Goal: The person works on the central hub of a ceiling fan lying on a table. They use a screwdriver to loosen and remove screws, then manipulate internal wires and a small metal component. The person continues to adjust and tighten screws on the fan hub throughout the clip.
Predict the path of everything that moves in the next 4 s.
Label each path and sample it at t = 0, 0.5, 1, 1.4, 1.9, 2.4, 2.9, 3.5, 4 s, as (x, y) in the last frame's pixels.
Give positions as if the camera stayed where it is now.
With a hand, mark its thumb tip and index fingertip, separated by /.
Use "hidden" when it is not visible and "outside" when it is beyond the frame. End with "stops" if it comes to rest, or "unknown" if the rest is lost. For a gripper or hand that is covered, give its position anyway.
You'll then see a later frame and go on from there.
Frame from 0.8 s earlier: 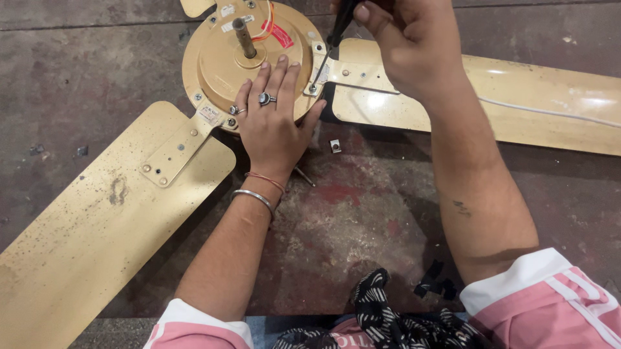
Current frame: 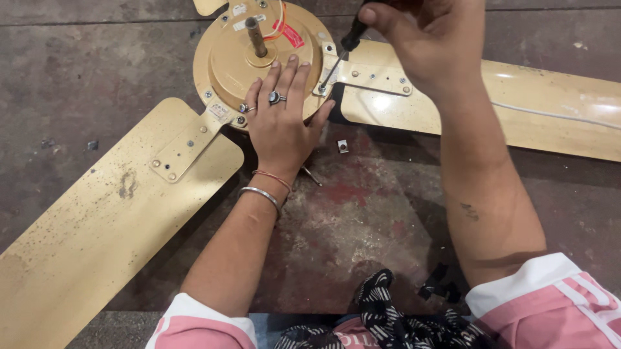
left hand: (329, 101)/(304, 65) (330, 100)/(303, 66) (330, 99)/(305, 66) (330, 99)/(305, 65) (331, 99)/(306, 71) (332, 98)/(312, 84) (332, 99)/(311, 87) (331, 100)/(308, 82) (330, 101)/(306, 81)
right hand: (360, 9)/outside (378, 14)/outside (370, 22)/(373, 8) (358, 21)/outside (364, 20)/(364, 3) (370, 15)/outside (371, 15)/(372, 4) (361, 15)/(371, 4) (359, 25)/(361, 16)

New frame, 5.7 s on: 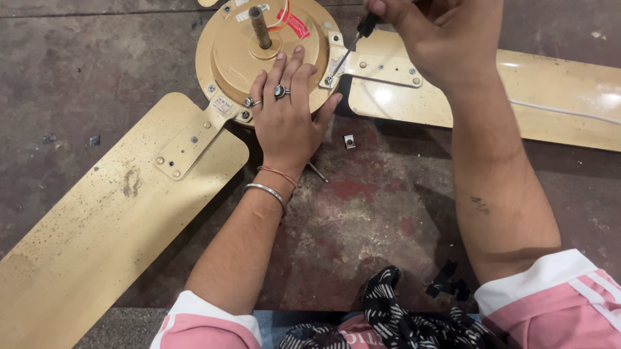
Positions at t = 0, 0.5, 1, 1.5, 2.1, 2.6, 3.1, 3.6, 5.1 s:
black-handled screwdriver: (366, 27) (366, 24) (368, 22) outside outside outside (370, 25) (369, 27) (375, 23)
left hand: (338, 92)/(311, 69) (337, 91)/(310, 69) (339, 92)/(315, 70) (338, 96)/(324, 72) (338, 96)/(324, 75) (338, 95)/(314, 80) (337, 91)/(314, 89) stops
right hand: outside (379, 2)/outside (381, 3)/outside outside (382, 0)/outside outside (378, 2)/outside (368, 5)/outside outside

